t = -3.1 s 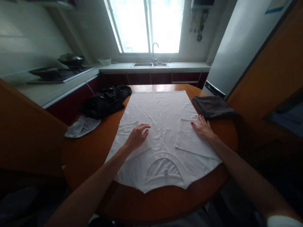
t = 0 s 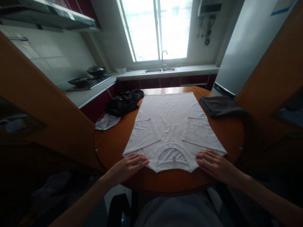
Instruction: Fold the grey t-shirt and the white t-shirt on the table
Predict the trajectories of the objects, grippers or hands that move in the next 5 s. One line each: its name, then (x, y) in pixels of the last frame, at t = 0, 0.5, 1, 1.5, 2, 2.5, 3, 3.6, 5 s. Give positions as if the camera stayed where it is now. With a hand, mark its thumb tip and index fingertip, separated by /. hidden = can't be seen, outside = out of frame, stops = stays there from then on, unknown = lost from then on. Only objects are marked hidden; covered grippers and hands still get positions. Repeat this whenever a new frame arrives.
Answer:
white t-shirt: (169, 124) (170, 124) (170, 124) (170, 129) (168, 124) (169, 121) (168, 117) stops
left hand: (141, 166)/(151, 163) (123, 155)/(134, 151) (125, 157)/(132, 156) (116, 166)/(124, 169) (125, 131)/(125, 131) (134, 122)/(133, 122) (137, 115)/(136, 115) (137, 115)/(136, 114) (166, 120)/(166, 115)
right hand: (202, 165)/(196, 165) (219, 156)/(212, 154) (223, 156)/(215, 154) (231, 163)/(224, 163) (215, 124)/(213, 123) (203, 117)/(203, 118) (196, 110)/(197, 111) (198, 111)/(198, 112) (184, 115)/(185, 110)

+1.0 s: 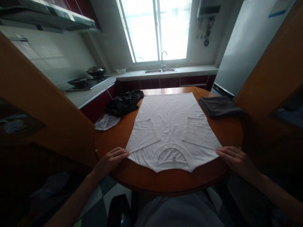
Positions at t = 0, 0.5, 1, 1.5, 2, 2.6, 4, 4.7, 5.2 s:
white t-shirt: (169, 124) (170, 130) (168, 124) (169, 121) (168, 117) stops
left hand: (125, 158)/(132, 156) (116, 167)/(123, 169) (125, 132)/(125, 131) (134, 123)/(133, 123) (137, 116)/(136, 116) (137, 115)/(136, 114) (166, 120)/(166, 115) (157, 118)/(156, 113) (147, 117)/(146, 113)
right hand: (223, 156)/(214, 154) (230, 163)/(224, 163) (214, 124)/(213, 123) (202, 117)/(203, 118) (196, 111)/(196, 112) (197, 112)/(197, 112) (184, 115)/(185, 110) (186, 115)/(188, 110) (187, 115)/(188, 110)

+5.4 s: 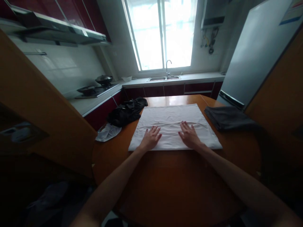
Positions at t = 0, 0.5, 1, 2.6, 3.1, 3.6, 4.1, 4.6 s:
white t-shirt: (172, 127) (172, 127) (172, 127) hidden (172, 152) (170, 147) stops
left hand: (160, 134)/(160, 128) (163, 138)/(162, 131) (138, 145)/(138, 138) unknown
right hand: (181, 132)/(181, 124) (186, 138)/(187, 129) (205, 139)/(205, 132) unknown

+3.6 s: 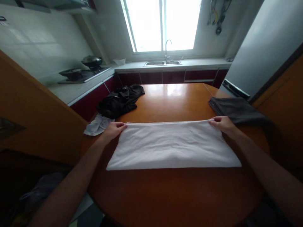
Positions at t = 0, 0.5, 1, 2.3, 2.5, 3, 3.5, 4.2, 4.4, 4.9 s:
white t-shirt: (171, 145) (172, 144) (172, 144) (176, 155) stops
left hand: (128, 126)/(127, 127) (131, 123)/(130, 126) (130, 123)/(127, 122) (168, 145)/(172, 134) (168, 144)/(172, 134) (173, 133)/(174, 125) (174, 132)/(174, 124) (175, 133)/(174, 125) (170, 133)/(169, 124) (136, 129)/(133, 123)
right hand: (210, 121)/(210, 122) (210, 121)/(209, 122) (209, 119)/(211, 117) (172, 148)/(171, 135) (175, 142)/(175, 130) (177, 140)/(179, 129) (204, 123)/(210, 117) (184, 130)/(187, 121) (190, 128)/(192, 120) (192, 128)/(194, 120)

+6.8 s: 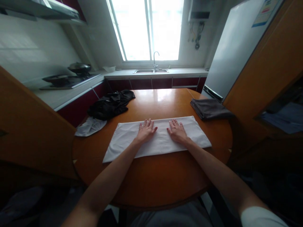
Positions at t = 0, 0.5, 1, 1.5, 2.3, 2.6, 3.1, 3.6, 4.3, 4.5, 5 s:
white t-shirt: (157, 136) (157, 136) (157, 137) (157, 137) (167, 136) (169, 135) (173, 135) (176, 133) (184, 127) (183, 127) (183, 130)
left hand: (156, 127)/(154, 121) (130, 125)/(127, 121) (122, 128)/(119, 125) (120, 129)/(121, 119) (153, 136)/(162, 126) (154, 139)/(166, 126) (159, 152)/(171, 139) (165, 150)/(168, 152) (201, 140)/(204, 141) (203, 139)/(206, 141) (204, 139)/(207, 139)
right hand: (168, 128)/(170, 122) (181, 122)/(184, 117) (179, 121)/(182, 116) (172, 122)/(169, 118) (153, 131)/(153, 133) (157, 128)/(157, 130) (172, 122)/(172, 122) (172, 122)/(173, 123) (188, 114)/(191, 114) stops

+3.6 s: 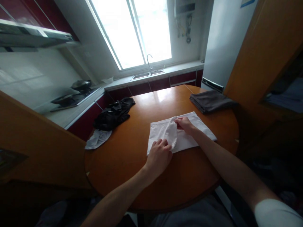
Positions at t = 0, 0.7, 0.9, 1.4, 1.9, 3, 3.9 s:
white t-shirt: (177, 132) (183, 127) (183, 127) (184, 128) (183, 131) stops
left hand: (169, 151)/(173, 152) (204, 135)/(208, 136) (207, 134)/(210, 136) (208, 134)/(212, 133) (192, 127)/(193, 120) (178, 145)/(178, 133) (173, 136)/(174, 127)
right hand: (173, 122)/(175, 122) (189, 111)/(191, 110) (191, 110)/(192, 110) (192, 112)/(193, 112) (188, 111)/(187, 109) (188, 115)/(189, 110) (203, 128)/(202, 121)

